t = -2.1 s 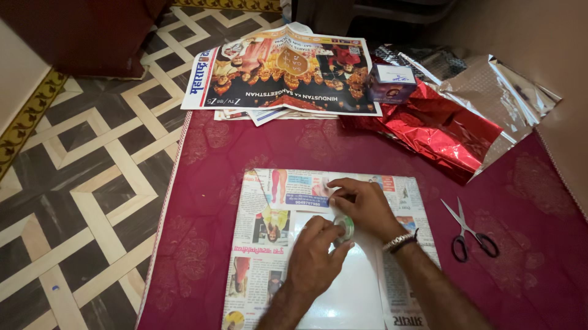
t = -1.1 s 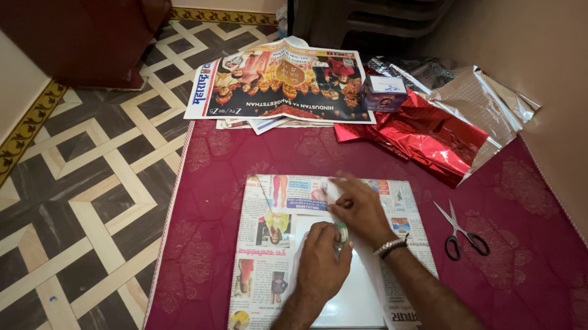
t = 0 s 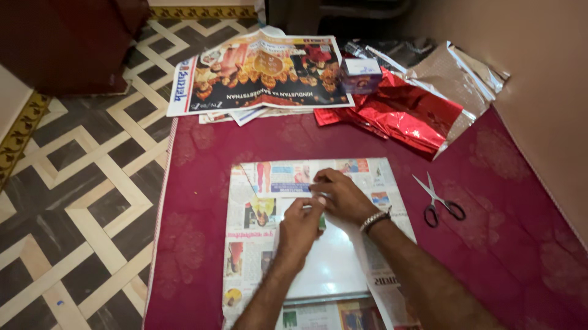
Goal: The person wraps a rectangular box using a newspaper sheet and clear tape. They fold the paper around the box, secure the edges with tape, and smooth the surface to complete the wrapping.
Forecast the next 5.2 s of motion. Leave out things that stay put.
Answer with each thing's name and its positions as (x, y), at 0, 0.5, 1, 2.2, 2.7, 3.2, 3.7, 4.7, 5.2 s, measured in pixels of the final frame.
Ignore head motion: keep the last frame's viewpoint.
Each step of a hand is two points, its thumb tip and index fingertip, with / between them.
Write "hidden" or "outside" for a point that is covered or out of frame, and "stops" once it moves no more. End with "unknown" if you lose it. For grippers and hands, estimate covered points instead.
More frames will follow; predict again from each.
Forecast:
clear tape roll: (321, 221) (323, 223) (320, 224) (320, 225) (319, 227) (317, 231) (306, 201) (242, 188) (260, 191)
black-handled scissors: (435, 197) (435, 197) (435, 197) (363, 210) (343, 209) (347, 211) (432, 178) (430, 192) (430, 192)
flat white box wrapped in newspaper: (318, 246) (318, 246) (318, 246) (318, 246) (318, 246) (318, 246) (318, 246) (323, 241) (321, 214)
left hand: (321, 203)/(321, 208) (324, 204)/(329, 220) (322, 204)/(324, 219) (320, 209)/(324, 217) (319, 212)/(322, 216) (321, 217)/(323, 218) (314, 207)/(309, 200) (253, 182)/(240, 180) (242, 171)/(242, 172)
right hand: (319, 202)/(313, 191) (320, 204)/(314, 191) (438, 209)/(438, 202) (373, 227)/(363, 200) (349, 223)/(340, 206) (356, 217)/(347, 203) (434, 187)/(443, 180) (366, 198)/(378, 173) (394, 202)/(400, 183)

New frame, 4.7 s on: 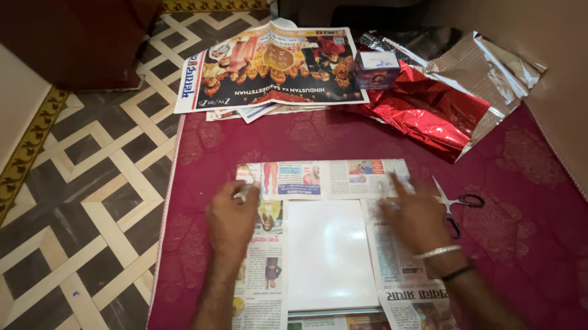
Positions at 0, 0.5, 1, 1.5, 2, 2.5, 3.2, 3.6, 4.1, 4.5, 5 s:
clear tape roll: (244, 192) (263, 195) (281, 199) (280, 197) (257, 202) (322, 221) (348, 239) (349, 236) (351, 227) (345, 216) (339, 218)
flat white box wrapped in newspaper: (329, 250) (328, 221) (326, 221) (326, 221) (324, 214) (321, 207) stops
left hand: (255, 186)/(243, 182) (243, 175)/(245, 174) (293, 202)/(284, 187) (290, 203)/(281, 187) (271, 197)/(257, 187) (335, 230)/(330, 209) (360, 254)/(364, 227) (361, 245)/(348, 217) (362, 240)/(348, 238) (350, 228)/(340, 218) (344, 224)/(337, 216)
right hand: (379, 203)/(393, 176) (410, 209)/(418, 186) (365, 233)/(367, 194) (372, 232)/(375, 197) (397, 223)/(408, 181) (377, 221)/(368, 211) (364, 228)/(356, 222) (364, 214)/(357, 215) (372, 204)/(366, 196) (374, 192)/(373, 188) (367, 197)/(368, 194)

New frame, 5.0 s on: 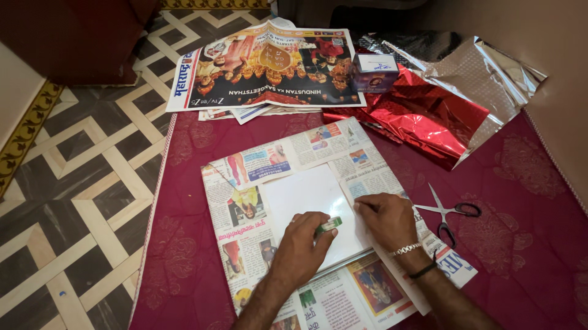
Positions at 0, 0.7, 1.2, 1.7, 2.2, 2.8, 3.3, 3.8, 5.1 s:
clear tape roll: (330, 225) (330, 224) (329, 225) (324, 228) (319, 227) (318, 224) (324, 230) (323, 225) (317, 227)
black-handled scissors: (443, 211) (443, 211) (443, 211) (443, 211) (443, 211) (442, 211) (443, 210) (399, 227) (347, 240)
left hand: (334, 232)/(327, 223) (334, 233)/(326, 225) (332, 233)/(323, 225) (332, 237)/(320, 223) (332, 229)/(321, 218) (331, 229)/(315, 227) (330, 234)/(323, 232) (330, 236)/(329, 221) (322, 241)/(323, 226)
right hand: (358, 204)/(359, 200) (358, 205)/(360, 202) (357, 206)/(357, 200) (343, 214)/(355, 205) (338, 221)/(355, 204) (451, 223)/(444, 208) (455, 225)/(449, 207) (396, 241)/(392, 211) (358, 252)/(361, 251)

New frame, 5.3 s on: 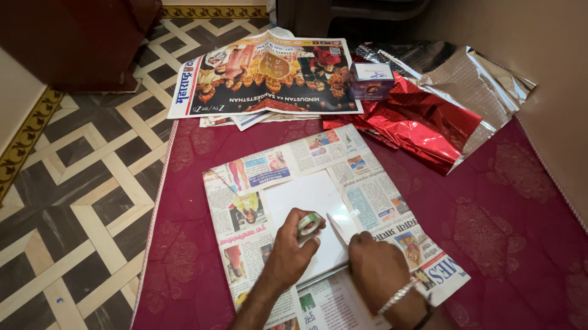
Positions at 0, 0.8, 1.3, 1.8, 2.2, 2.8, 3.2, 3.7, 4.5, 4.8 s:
clear tape roll: (310, 224) (245, 221) (252, 213) (256, 212) (256, 212) (256, 211) (310, 234) (326, 228) (325, 233) (324, 240)
black-handled scissors: (345, 243) (436, 216) (438, 212) (420, 213) stops
left hand: (318, 237)/(318, 222) (259, 235)/(253, 222) (260, 224)/(260, 211) (256, 225)/(262, 206) (250, 222)/(258, 205) (253, 224)/(260, 206) (292, 257)/(312, 239) (288, 239)/(289, 206) (290, 232)/(291, 223) (295, 237)/(298, 227)
right hand: (356, 262)/(359, 251) (434, 225)/(443, 218) (441, 224)/(448, 211) (370, 239)/(363, 218) (279, 329)/(280, 318) (290, 308)/(291, 294) (317, 246)/(316, 220) (329, 232)/(327, 223) (328, 241)/(325, 229) (328, 249)/(329, 234)

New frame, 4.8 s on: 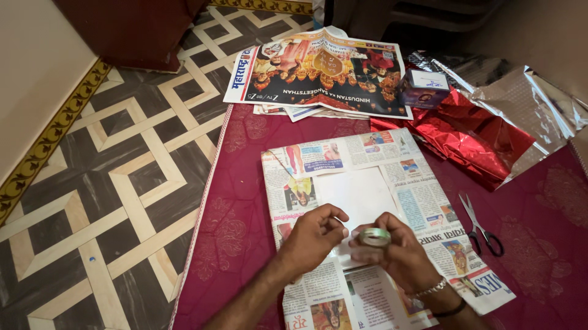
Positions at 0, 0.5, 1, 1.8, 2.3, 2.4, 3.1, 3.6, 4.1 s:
clear tape roll: (374, 237) (376, 236) (361, 214) (349, 218) (349, 220) (351, 217) (355, 219) (350, 221) (350, 222)
left hand: (347, 231)/(348, 222) (341, 227)/(333, 214) (322, 214)/(313, 203) (326, 224)/(313, 207) (321, 227)/(316, 219) (319, 227)/(312, 217) (318, 232)/(333, 228) (326, 236)/(345, 207) (334, 236)/(347, 210)
right hand: (377, 246)/(379, 233) (359, 236)/(352, 234) (344, 212)/(342, 216) (334, 226)/(353, 217) (333, 227)/(350, 223) (333, 228)/(353, 222) (360, 225)/(361, 213) (466, 226)/(469, 208) (479, 236)/(481, 226)

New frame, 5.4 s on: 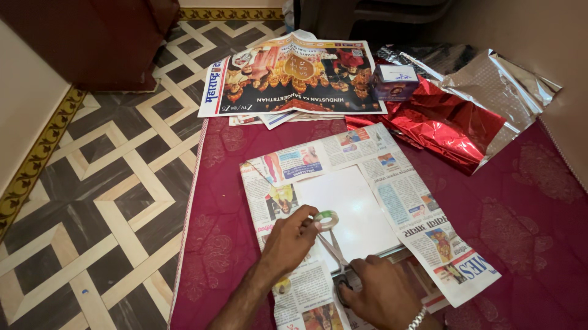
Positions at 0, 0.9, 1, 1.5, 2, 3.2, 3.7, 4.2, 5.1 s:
clear tape roll: (324, 220) (329, 224) (329, 223) (323, 217) (328, 217) (305, 193) (330, 208) (369, 195) (482, 178)
black-handled scissors: (343, 263) (334, 257) (334, 257) (334, 255) (432, 215) (492, 225) stops
flat white box wrapped in newspaper: (345, 215) (345, 215) (345, 215) (345, 215) (345, 215) (345, 215) (345, 215) (345, 215) (308, 218)
left hand: (318, 224)/(319, 218) (324, 229)/(325, 225) (324, 230)/(325, 226) (314, 217)/(319, 214) (319, 221)/(324, 221) (290, 196)/(300, 191) (316, 212)/(328, 211) (317, 215)/(305, 199) (278, 261)/(254, 238)
right hand: (342, 288)/(356, 274) (332, 278)/(344, 272) (333, 277)/(343, 271) (334, 276)/(343, 272) (421, 223)/(435, 205) (332, 256)/(331, 224) (338, 231)/(345, 215) (386, 205)/(388, 200) (503, 183)/(497, 184)

